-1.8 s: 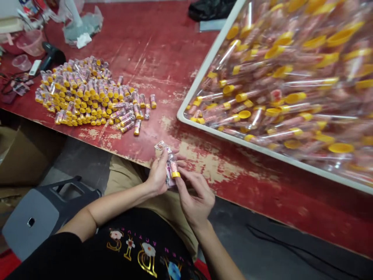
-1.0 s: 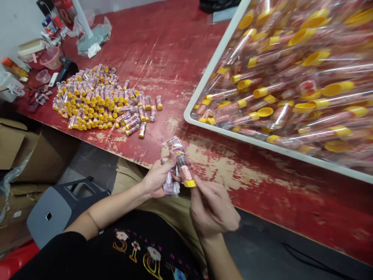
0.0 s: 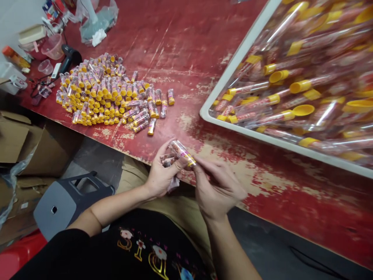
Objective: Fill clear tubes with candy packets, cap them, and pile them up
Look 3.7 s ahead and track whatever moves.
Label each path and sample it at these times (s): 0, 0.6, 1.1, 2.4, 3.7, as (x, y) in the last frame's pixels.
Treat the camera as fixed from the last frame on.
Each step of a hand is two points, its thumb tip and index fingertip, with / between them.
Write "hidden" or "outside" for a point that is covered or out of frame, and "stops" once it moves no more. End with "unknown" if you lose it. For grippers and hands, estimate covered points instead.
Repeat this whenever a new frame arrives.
stack of printed plastic packets: (171, 171) (155, 157) (166, 155) (165, 160) (174, 172)
clear tube with yellow cap: (183, 154) (170, 106) stops
clear tube with yellow cap: hidden hidden hidden (204, 167) (191, 163)
left hand: (190, 155)/(178, 140) (162, 138)/(159, 139) (178, 135)/(170, 144) (171, 139)/(167, 149) (199, 162)/(187, 146)
right hand: (194, 162)/(194, 156) (164, 143)/(168, 142) (203, 137)/(198, 138) (202, 173)/(205, 163) (199, 174)/(201, 164)

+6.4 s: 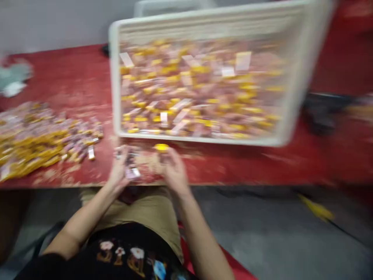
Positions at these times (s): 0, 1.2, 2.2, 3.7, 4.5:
stack of printed plastic packets: (129, 165) (104, 189) (97, 192) (96, 173) (99, 181)
clear tube with yellow cap: (161, 153) (105, 178) (95, 176) (90, 142) (90, 142)
clear tube with yellow cap: hidden hidden hidden (125, 132) (112, 166)
left hand: (131, 176)/(137, 174) (102, 171)/(112, 171) (98, 174)/(112, 171) (94, 156)/(96, 163) (93, 160)/(99, 170)
right hand: (162, 151)/(152, 149) (122, 178)/(114, 163) (110, 175)/(109, 174) (120, 131)/(123, 127) (112, 162)/(111, 158)

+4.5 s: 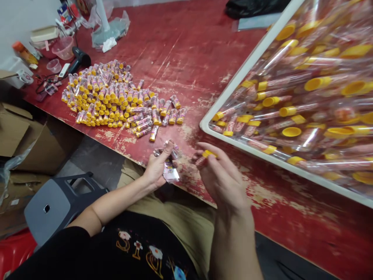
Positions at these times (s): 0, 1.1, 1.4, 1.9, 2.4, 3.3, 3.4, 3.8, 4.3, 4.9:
stack of printed plastic packets: (168, 164) (173, 176) (172, 175) (162, 158) (165, 155) (173, 163) (170, 163) (173, 174) (171, 173) (170, 169)
clear tube with yellow cap: (203, 159) (196, 161) (192, 156) (175, 110) (182, 116) stops
clear tube with yellow cap: hidden hidden hidden hidden hidden (206, 161) (210, 154) (216, 166) (189, 166) (186, 152)
left hand: (179, 139)/(171, 152) (197, 162)/(191, 159) (195, 161)/(188, 158) (164, 144)/(164, 141) (174, 140)/(171, 143) (185, 144)/(172, 143) (182, 142)/(170, 141) (185, 149)/(179, 152) (191, 155)/(184, 152) (193, 157)/(177, 136)
right hand: (206, 154)/(197, 148) (197, 174)/(202, 162) (195, 165)/(199, 161) (177, 116)/(176, 114) (229, 113)/(225, 112) (188, 148)/(188, 154) (209, 149)/(200, 146) (216, 169)/(233, 159) (193, 182)/(203, 170) (190, 165)/(197, 154)

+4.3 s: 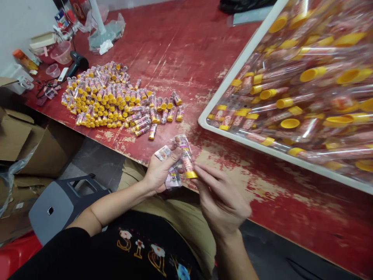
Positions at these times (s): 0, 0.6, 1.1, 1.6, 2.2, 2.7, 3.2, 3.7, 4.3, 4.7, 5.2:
stack of printed plastic packets: (170, 169) (170, 166) (167, 159) (153, 150) (170, 162) (169, 164) (173, 169) (174, 172) (175, 173) (163, 161) (167, 157)
clear tube with yellow cap: (188, 162) (185, 148) (179, 141) (180, 113) (180, 113) (180, 113) (180, 113) (180, 113) (180, 113) hidden hidden
clear tube with yellow cap: hidden hidden hidden hidden (187, 152) (196, 153) (219, 166) (193, 161) (188, 157) (174, 113) hidden
left hand: (188, 150)/(183, 149) (190, 152)/(176, 133) (182, 139)/(172, 129) (154, 133)/(155, 134) (178, 141)/(171, 147) (180, 142)/(171, 149) (180, 140)/(175, 153) (185, 144)/(179, 154) (188, 149)/(183, 150) (161, 147)/(161, 142) (170, 132)/(171, 140)
right hand: (192, 177)/(201, 164) (189, 161)/(195, 149) (185, 149)/(186, 140) (205, 108)/(205, 100) (176, 153)/(182, 154) (180, 149)/(183, 152) (228, 168)/(212, 154) (201, 177)/(206, 164) (194, 168)/(196, 159) (168, 113)/(165, 112) (225, 106)/(240, 103)

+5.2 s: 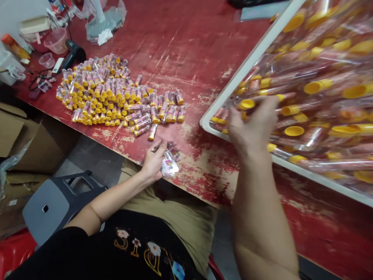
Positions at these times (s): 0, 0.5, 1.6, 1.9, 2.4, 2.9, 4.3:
stack of printed plastic packets: (167, 160) (173, 169) (177, 183) (178, 187) (170, 173) (164, 165) (172, 175)
clear tube with yellow cap: (246, 109) (202, 164) (194, 167) (194, 164) (181, 128) (183, 113) (183, 113)
left hand: (172, 134)/(172, 142) (186, 148)/(176, 155) (198, 164)/(186, 156) (201, 173)/(190, 156) (174, 153)/(174, 151) (167, 142)/(164, 148) (188, 150)/(177, 155)
right hand: (231, 108)/(247, 106) (182, 152)/(185, 155) (194, 181)/(204, 167) (200, 175)/(206, 172) (188, 132)/(188, 130) (221, 119)/(240, 123) (201, 185)/(203, 168)

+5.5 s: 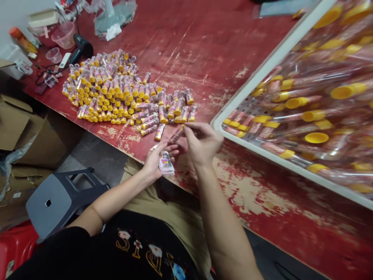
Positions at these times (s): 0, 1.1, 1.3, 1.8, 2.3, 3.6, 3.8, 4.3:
stack of printed plastic packets: (165, 161) (169, 173) (166, 169) (167, 165) (174, 166) (183, 182) (182, 183) (182, 187)
clear tube with yellow cap: (177, 135) (187, 150) (184, 116) hidden hidden hidden hidden hidden
clear tube with yellow cap: hidden hidden hidden hidden (206, 169) (220, 186) (220, 185) (204, 195)
left hand: (167, 141)/(171, 140) (186, 157)/(181, 152) (168, 156)/(167, 148) (178, 148)/(171, 149) (192, 149)/(180, 154) (197, 152)/(189, 164) (199, 155)/(189, 163) (201, 163)/(186, 169)
right hand: (187, 126)/(184, 126) (184, 156)/(189, 140) (179, 120)/(182, 108) (248, 123)/(263, 124) (191, 159)/(191, 158) (223, 193)/(236, 184) (230, 199)/(244, 190) (203, 179)/(200, 179)

